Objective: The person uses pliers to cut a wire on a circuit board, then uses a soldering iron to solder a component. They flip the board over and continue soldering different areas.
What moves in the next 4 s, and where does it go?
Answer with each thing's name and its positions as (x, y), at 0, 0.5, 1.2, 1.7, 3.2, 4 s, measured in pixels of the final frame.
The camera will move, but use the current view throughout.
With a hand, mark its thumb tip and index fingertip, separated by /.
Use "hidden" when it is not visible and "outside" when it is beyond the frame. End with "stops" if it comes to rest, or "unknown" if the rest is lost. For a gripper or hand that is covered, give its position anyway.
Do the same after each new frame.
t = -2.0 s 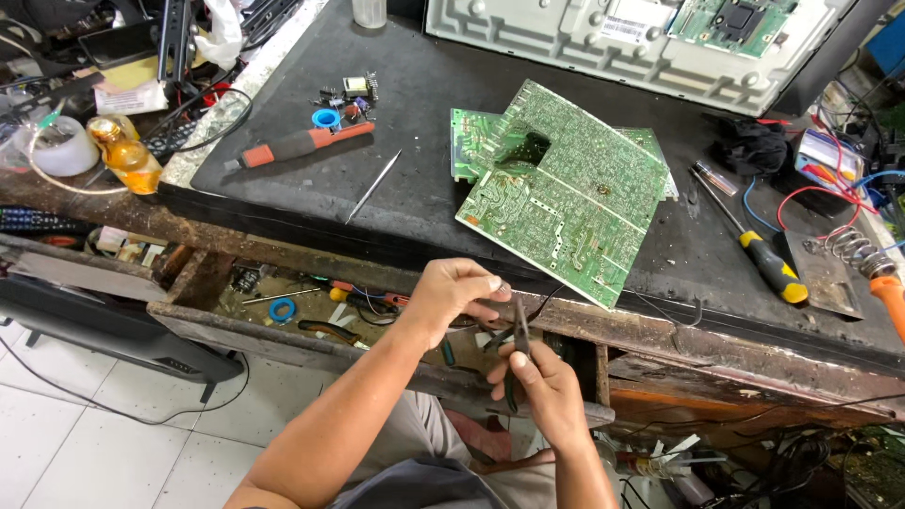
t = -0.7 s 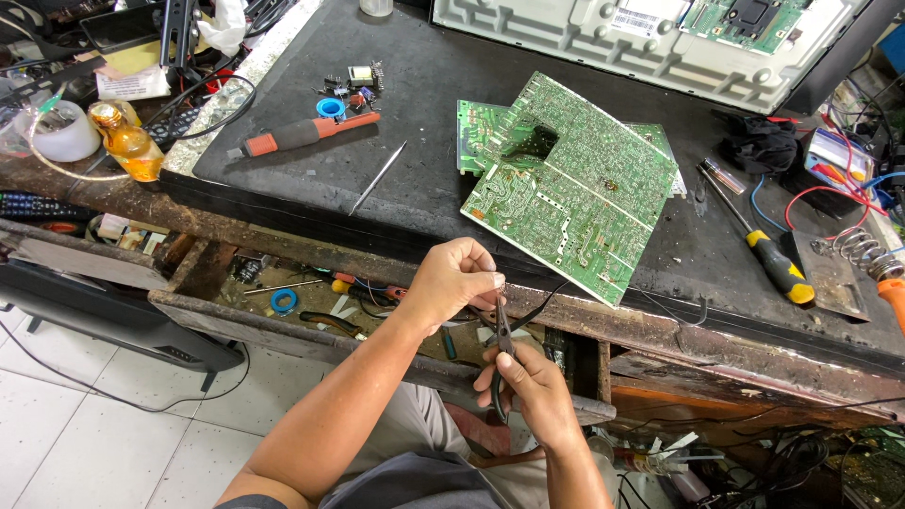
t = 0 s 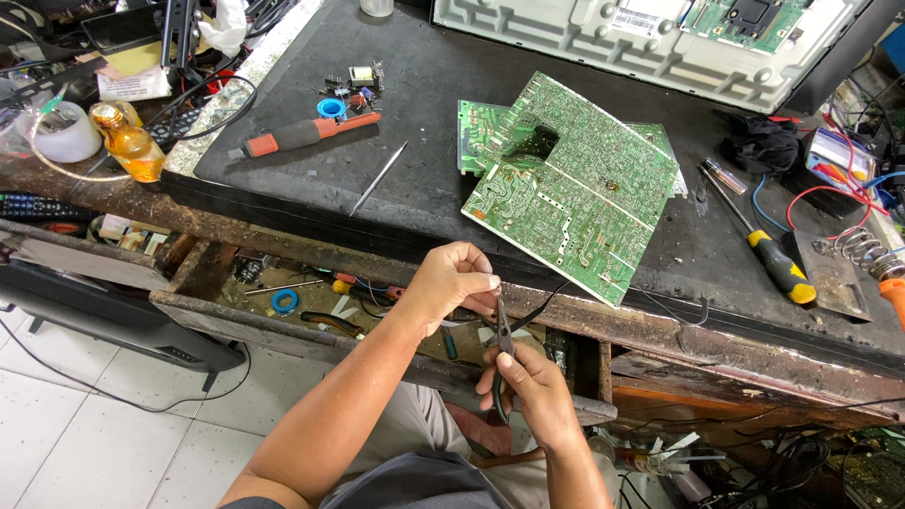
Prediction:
long-nose pliers with dark green handles: (505, 349) (504, 350) (504, 352) (502, 351) (502, 352) (523, 353)
left hand: (501, 282)/(488, 276) (499, 281)/(487, 277) (500, 288)/(490, 286) (498, 287)/(486, 285) (494, 284)/(483, 280) (472, 265)/(465, 259)

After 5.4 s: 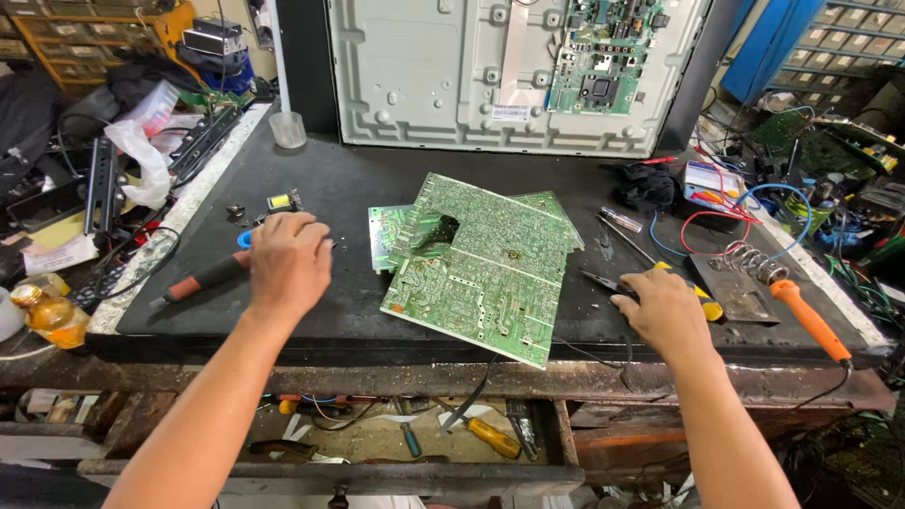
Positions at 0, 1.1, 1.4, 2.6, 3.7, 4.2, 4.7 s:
long-nose pliers with dark green handles: (619, 288) (622, 307) (624, 320) stops
large green and brown circuit board with a hole: (481, 267) (574, 338) (541, 322) (540, 348) (484, 261) stops
yellow and black screwdriver: (662, 267) (662, 267) (662, 267) (662, 267) (666, 267) (745, 271) (744, 403)
left hand: (326, 243)/(325, 234) (418, 280)/(438, 265) (425, 324)/(429, 296) (452, 401)/(452, 337) (464, 333)/(442, 310) (491, 341)/(471, 311) (510, 329)/(476, 314)
right hand: (618, 299)/(625, 280) (712, 357)/(711, 321) (627, 345)/(634, 340) (609, 349)/(622, 347) (673, 279)/(683, 268) (762, 310)/(777, 293) (734, 465)/(742, 427)

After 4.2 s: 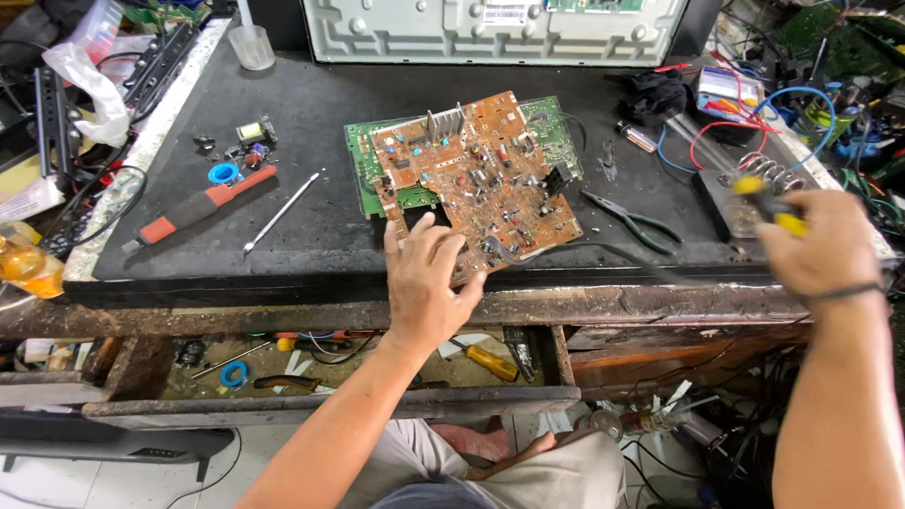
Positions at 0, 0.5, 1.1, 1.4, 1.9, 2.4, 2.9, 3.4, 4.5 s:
yellow and black screwdriver: (751, 188) (739, 322) (530, 374) (525, 378) (525, 376) (520, 369) (509, 376) (495, 385) (503, 389)
left hand: (481, 271)/(459, 240) (501, 258)/(464, 244) (463, 279)/(455, 256) (470, 286)/(453, 251) (466, 282)/(453, 254) (469, 281)/(453, 255) (448, 278)/(451, 257) (449, 268)/(450, 261) (455, 273)/(458, 278)
right hand: (765, 228)/(783, 210) (723, 379)/(734, 344) (547, 407)/(549, 369) (542, 410)/(544, 374) (549, 404)/(542, 371) (531, 399)/(537, 362) (522, 386)/(528, 373) (498, 348)/(488, 372) (471, 330)/(493, 339)

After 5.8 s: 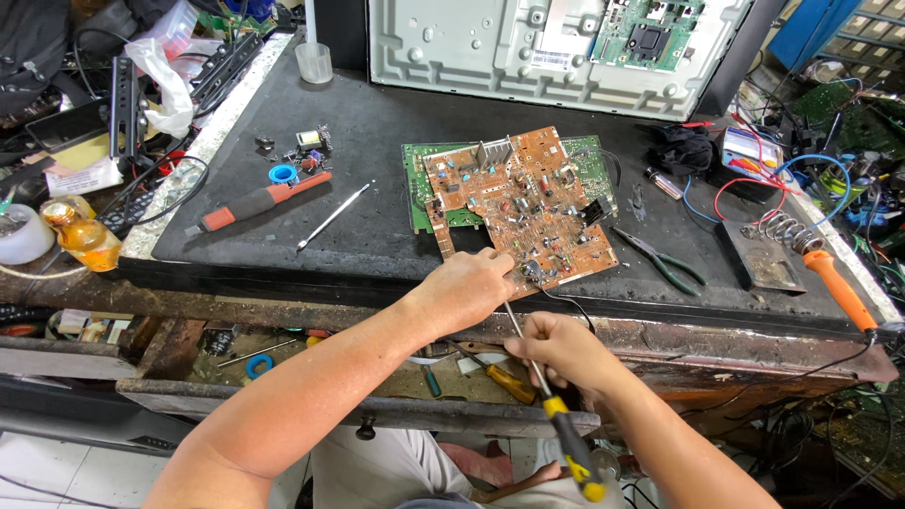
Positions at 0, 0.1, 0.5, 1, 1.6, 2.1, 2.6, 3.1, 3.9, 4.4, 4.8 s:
large green and brown circuit board with a hole: (520, 212) (521, 213) (518, 217) (517, 217) (519, 213) (524, 195) (551, 67) (535, 206) (531, 211) stops
yellow and black screwdriver: (554, 406) (586, 419) (705, 216) (673, 223) (696, 246) stops
orange soldering iron: (823, 266) (823, 266) (823, 266) (823, 266) (823, 266) (823, 266) (823, 266) (823, 266) (823, 265) (855, 292) (872, 312)
left hand: (505, 285)/(497, 288) (505, 286)/(498, 289) (489, 288)/(499, 294) (371, 220)/(373, 217) (517, 307)/(510, 244) (506, 286)/(508, 243) (477, 179)/(509, 145) (454, 238)/(459, 244) (453, 242)/(450, 224) (455, 242)/(457, 236) (456, 244)/(452, 226)
right hand: (512, 347)/(525, 355) (533, 355)/(546, 362) (692, 211)/(694, 206) (660, 218)/(669, 202) (611, 250)/(616, 236) (627, 247)/(622, 235) (657, 228)/(637, 203) (621, 265)/(630, 250) (865, 315)/(845, 296) (880, 314)/(868, 311) (890, 338)/(863, 328)

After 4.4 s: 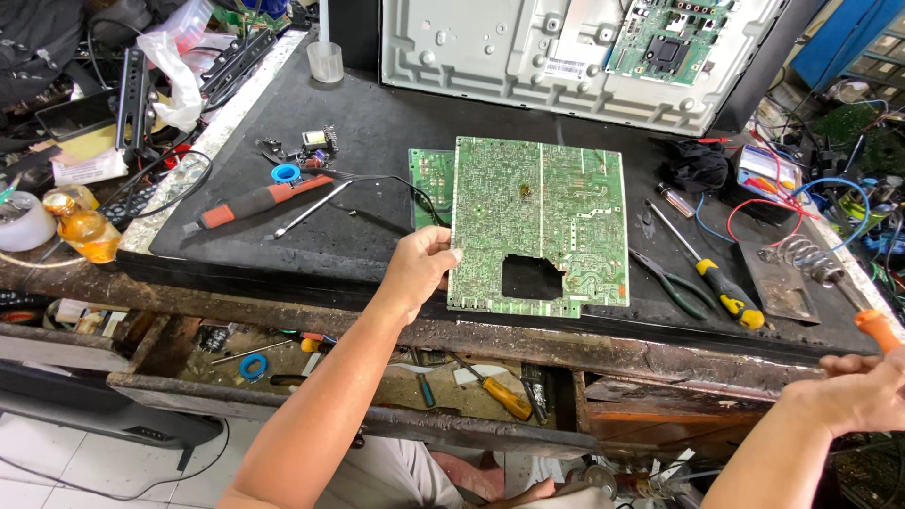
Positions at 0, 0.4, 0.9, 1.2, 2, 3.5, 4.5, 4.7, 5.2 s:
orange soldering iron: (875, 327) (893, 348) (791, 378) (744, 373) (677, 329) (629, 267) (582, 233) stops
thin silver metal pick tool: (314, 208) (314, 208) (314, 208) (335, 189) (323, 194) (426, 249) (427, 240) (412, 228) (464, 168)
left hand: (460, 250)/(463, 244) (461, 253)/(458, 234) (378, 239)/(359, 260) (308, 203)/(313, 208) (298, 219)/(294, 224) (432, 255)/(437, 244) (432, 243)/(436, 236) (424, 236)/(428, 233) (475, 172)/(473, 170)
right hand: (901, 352)/(889, 347) outside/(882, 364) (797, 397)/(776, 385) (754, 397)/(769, 391) (690, 348)/(706, 341) (639, 283)/(647, 270) (594, 245)/(601, 236) stops

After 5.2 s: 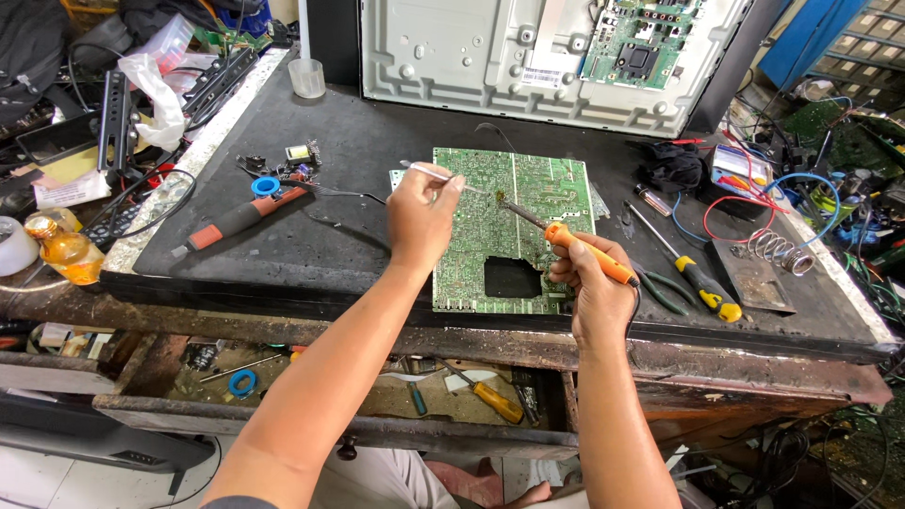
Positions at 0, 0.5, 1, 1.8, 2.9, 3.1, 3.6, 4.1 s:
orange soldering iron: (563, 236) (560, 239) (529, 318) (503, 321) (507, 320) (507, 320) (509, 318) (513, 317)
thin silver metal pick tool: (443, 177) (459, 180) (379, 240) (412, 239) (421, 240) (423, 246) (413, 242) (412, 244)
left hand: (453, 181)/(451, 179) (466, 181)/(459, 182) (409, 246)/(397, 247) (433, 243)/(419, 242) (441, 247)/(431, 248) (441, 249)/(429, 253) stops
right hand: (574, 242)/(579, 237) (571, 246)/(576, 240) (540, 340)/(548, 325) (508, 346)/(520, 327) (514, 347)/(524, 327) (515, 345)/(525, 326) (520, 342)/(529, 322) (524, 339)/(530, 319)

